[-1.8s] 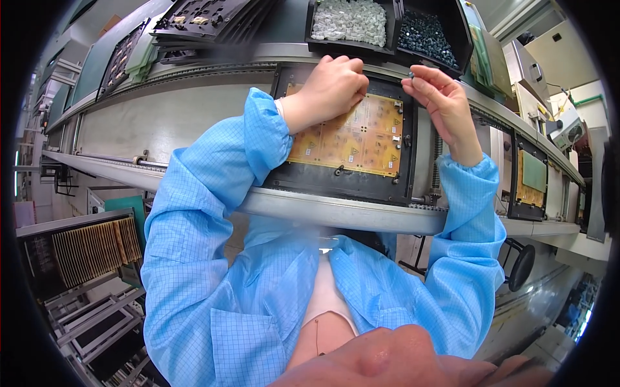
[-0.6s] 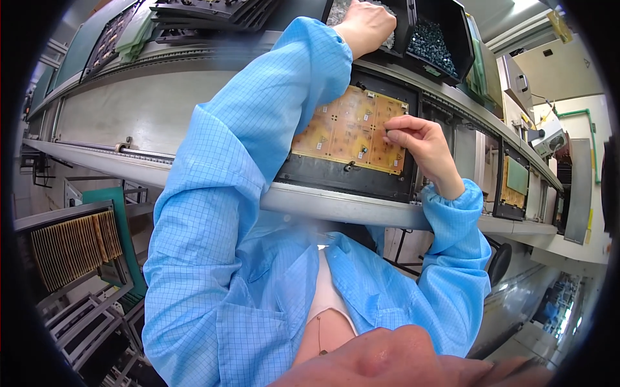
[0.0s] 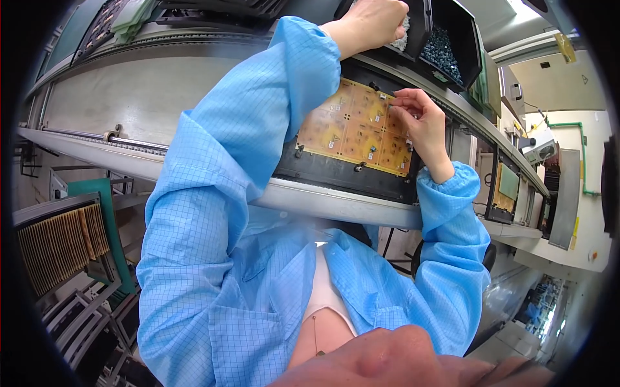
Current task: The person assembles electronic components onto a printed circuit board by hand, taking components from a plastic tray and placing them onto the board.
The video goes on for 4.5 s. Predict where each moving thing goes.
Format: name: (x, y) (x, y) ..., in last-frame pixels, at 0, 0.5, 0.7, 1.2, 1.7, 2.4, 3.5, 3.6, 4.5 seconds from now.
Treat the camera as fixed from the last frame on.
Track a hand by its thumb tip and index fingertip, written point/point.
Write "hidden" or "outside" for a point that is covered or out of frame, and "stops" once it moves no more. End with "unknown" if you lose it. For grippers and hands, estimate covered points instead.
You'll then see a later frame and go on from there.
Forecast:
small dark capacitor: hidden hidden hidden hidden hidden (414, 137) (413, 136) (409, 135) (390, 137)
small white connector: hidden hidden hidden (371, 83) (369, 109) hidden (386, 131) stops
left hand: (402, 25)/(398, 24) (377, 35)/(377, 31) (376, 47)/(375, 42) (362, 83)/(365, 78) (362, 109)/(366, 103) (371, 121)/(363, 118) (374, 32)/(369, 28) (377, 48)/(374, 43) (355, 94)/(357, 89)
right hand: (394, 109)/(394, 95) (396, 102)/(396, 91) (395, 103)/(393, 91) (395, 110)/(382, 88) (377, 155)/(376, 145) (413, 135)/(409, 129) (415, 136)/(407, 126) (410, 136)/(404, 128) (397, 137)/(399, 135)

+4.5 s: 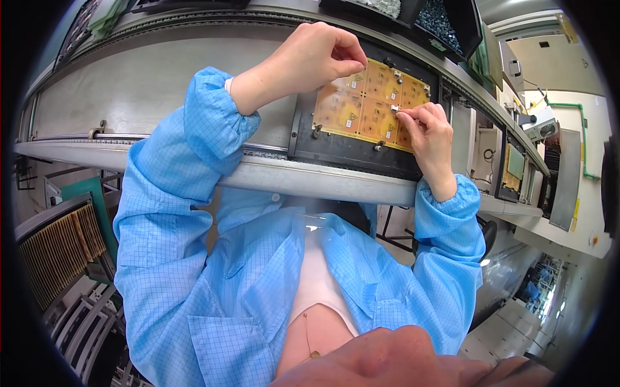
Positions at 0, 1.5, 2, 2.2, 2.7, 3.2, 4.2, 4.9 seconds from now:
small dark capacitor: hidden hidden (429, 28) (426, 37) (408, 58) (405, 66) (366, 69) (363, 67)
left hand: (357, 68)/(360, 62) (357, 59)/(358, 55) (351, 57)/(349, 55) (351, 56)/(349, 56) (350, 57)/(348, 54) (356, 6)/(352, 5) (360, 13)/(353, 8) (346, 19)/(348, 14)
right hand: (404, 115)/(406, 113) (419, 11)/(420, 8) (436, 29)/(427, 22) (432, 44)/(422, 35) (412, 61)/(404, 52) (411, 65)/(404, 58) (375, 73)/(371, 65) (374, 71)/(369, 60)

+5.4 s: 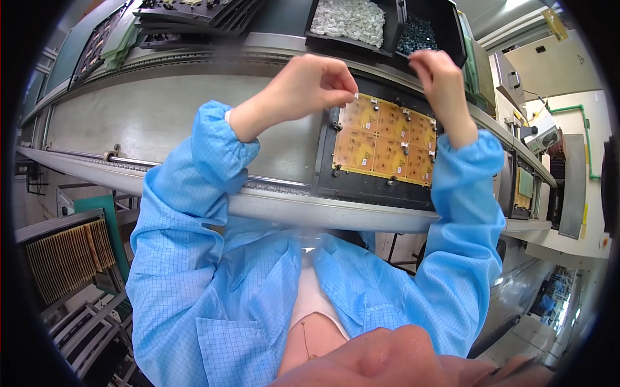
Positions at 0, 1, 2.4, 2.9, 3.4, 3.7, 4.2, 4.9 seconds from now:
small dark capacitor: hidden hidden (372, 91) (377, 102) (388, 135) (390, 137) (393, 137) (306, 124)
small white connector: (356, 96) (372, 131) hidden hidden (374, 135) stops
left hand: (351, 98)/(353, 94) (361, 127)/(362, 123) (357, 128)/(354, 125) (356, 131)/(359, 128) (331, 126)/(336, 124) (331, 132)/(334, 129) (331, 136)/(334, 134) (281, 138)/(298, 145)
right hand: (412, 65)/(413, 58) (411, 43)/(409, 42) (402, 114)/(397, 106) (405, 117)/(396, 108) (395, 140)/(388, 135) (390, 142)/(389, 138) (389, 142)/(390, 138) (438, 136)/(438, 137)

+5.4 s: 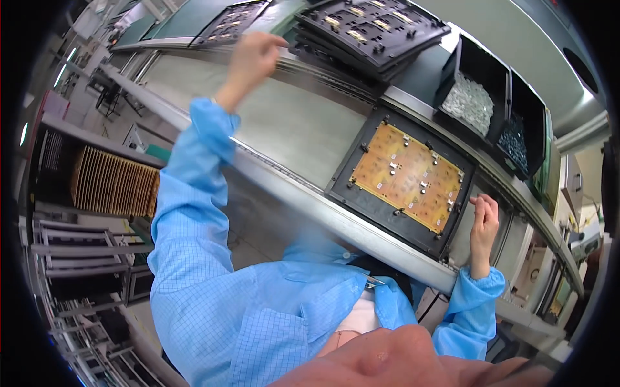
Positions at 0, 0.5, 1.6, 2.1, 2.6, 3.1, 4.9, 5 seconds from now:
green cover plate: hidden (275, 22) (483, 171) (416, 164) (415, 175) (423, 187) (426, 198) (426, 198)
left hand: (278, 50)/(281, 44) (284, 22)/(258, 10) (445, 181)/(491, 141) (378, 173)/(425, 138) (379, 182)/(425, 151) (387, 195)/(432, 163) (368, 163)/(378, 136) (373, 177)/(390, 143)
right hand: (480, 200)/(473, 199) (504, 220)/(496, 219) (510, 197)/(505, 184) (497, 191)/(486, 183) (496, 200)/(482, 192) (485, 218)/(477, 211) (459, 241)/(467, 237) (459, 238)/(466, 234)

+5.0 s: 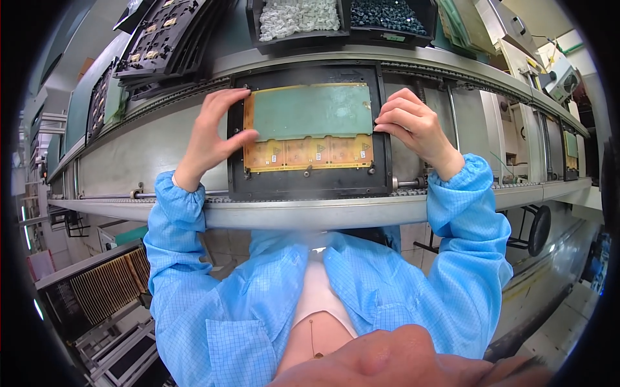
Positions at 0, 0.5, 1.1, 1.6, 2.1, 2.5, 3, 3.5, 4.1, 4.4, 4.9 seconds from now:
green cover plate: (311, 112) (308, 110) (305, 112) (524, 126) stops
black board carrier pallet: (162, 37) (162, 37) (162, 37) (162, 37) (162, 37) (258, 19) (211, 74) (329, 108) (359, 119) stops
left hand: (252, 128)/(245, 92) (257, 144)/(259, 95) (252, 146)/(254, 96) (266, 117)/(259, 97) (344, 71)/(334, 57) (246, 38)/(209, 47) (167, 133)/(140, 118) (266, 132)/(245, 89) (205, 119)/(176, 94) (76, 230)/(62, 249) (100, 263)/(87, 255)
right hand: (379, 130)/(383, 121) (375, 128)/(380, 119) (371, 129)/(378, 121) (356, 159)/(358, 143) (376, 156)/(380, 143) (437, 135)/(443, 132) (441, 107)/(443, 105) (407, 90)/(396, 94) (453, 84)/(444, 80) (459, 53)/(451, 47) (407, 62)/(399, 56)

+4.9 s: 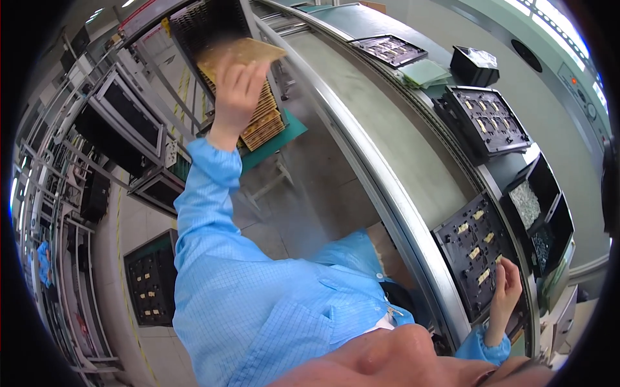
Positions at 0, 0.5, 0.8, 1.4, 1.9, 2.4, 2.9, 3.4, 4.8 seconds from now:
yellow circuit board panel: (240, 58) (452, 214) (486, 238) (468, 255) (471, 254) (483, 255) stops
left hand: (258, 77)/(265, 61) (408, 256)/(420, 258) (441, 219)/(456, 224) (440, 205)/(452, 208) (428, 231)/(440, 226) (414, 243)/(415, 230) (420, 233)/(411, 228) (431, 290)/(432, 269) (457, 207)/(455, 201)
right hand: (501, 265)/(500, 258) (464, 226)/(466, 210) (507, 241)/(509, 227) (481, 248)/(481, 238) (471, 283)/(476, 273) (445, 321)/(456, 318) (455, 322)/(459, 316) (491, 288)/(498, 282) (479, 240)/(483, 240)

